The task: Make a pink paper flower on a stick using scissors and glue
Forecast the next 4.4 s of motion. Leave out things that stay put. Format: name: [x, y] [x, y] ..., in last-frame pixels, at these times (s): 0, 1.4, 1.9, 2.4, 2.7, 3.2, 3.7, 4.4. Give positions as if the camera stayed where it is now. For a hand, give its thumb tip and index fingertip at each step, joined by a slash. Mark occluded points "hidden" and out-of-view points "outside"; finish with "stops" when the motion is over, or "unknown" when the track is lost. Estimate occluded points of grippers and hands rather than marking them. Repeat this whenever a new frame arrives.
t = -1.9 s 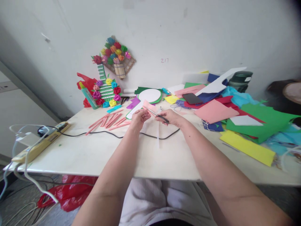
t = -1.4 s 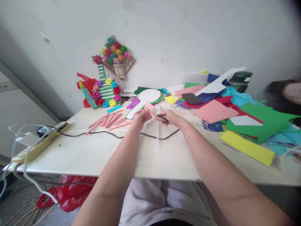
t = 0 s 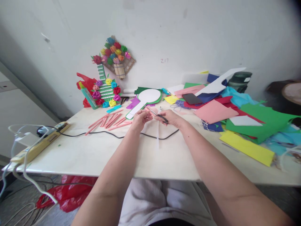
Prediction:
black-handled scissors: [159, 117] [159, 115] [174, 108] [177, 110] [179, 112] [183, 115] stops
rolled pink paper piece: [150, 111] [150, 114] [146, 112] [145, 112] [145, 111] [142, 111] stops
left hand: [149, 112]/[147, 113] [150, 114]/[147, 113] [144, 111]/[143, 111] [142, 110]/[142, 110] [142, 111]/[142, 111] [140, 110]/[139, 110] [141, 112]/[140, 112] [141, 113]/[141, 113]
right hand: [154, 119]/[158, 121] [155, 118]/[156, 119] [171, 111]/[175, 110] unknown

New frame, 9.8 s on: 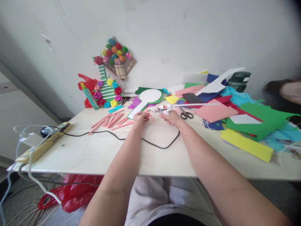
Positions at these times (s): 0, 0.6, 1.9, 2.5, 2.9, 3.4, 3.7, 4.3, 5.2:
left hand: [149, 114]/[146, 115] [148, 113]/[146, 114] [146, 112]/[144, 114] [145, 113]/[144, 113] [144, 112]/[143, 113] [144, 112]/[143, 113] [146, 112]/[144, 113] [144, 112]/[142, 113] [141, 112]/[140, 113]

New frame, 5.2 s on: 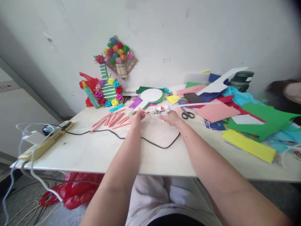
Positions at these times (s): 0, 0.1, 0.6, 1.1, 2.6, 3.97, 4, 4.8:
rolled pink paper piece: [145, 112] [145, 112] [142, 110] [145, 111] [151, 116] [149, 114] [149, 114] [147, 112]
left hand: [142, 111]/[141, 112] [142, 111]/[140, 112] [141, 110]/[140, 110] [143, 110]/[143, 110] [150, 114]/[151, 112] [146, 112]/[147, 111] [146, 112]/[147, 111] [144, 110]/[144, 109]

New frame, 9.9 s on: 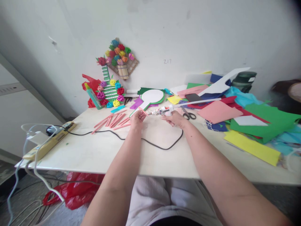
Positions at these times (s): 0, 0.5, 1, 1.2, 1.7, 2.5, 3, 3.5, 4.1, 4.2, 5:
right hand: [160, 118]/[167, 120] [160, 118]/[168, 120] [160, 116]/[166, 119] [159, 116]/[164, 118] [157, 117]/[161, 119] [158, 120]/[160, 121] [161, 119]/[164, 121] [160, 118]/[163, 120] [160, 120]/[162, 121] [160, 120]/[162, 122] [161, 117]/[164, 119]

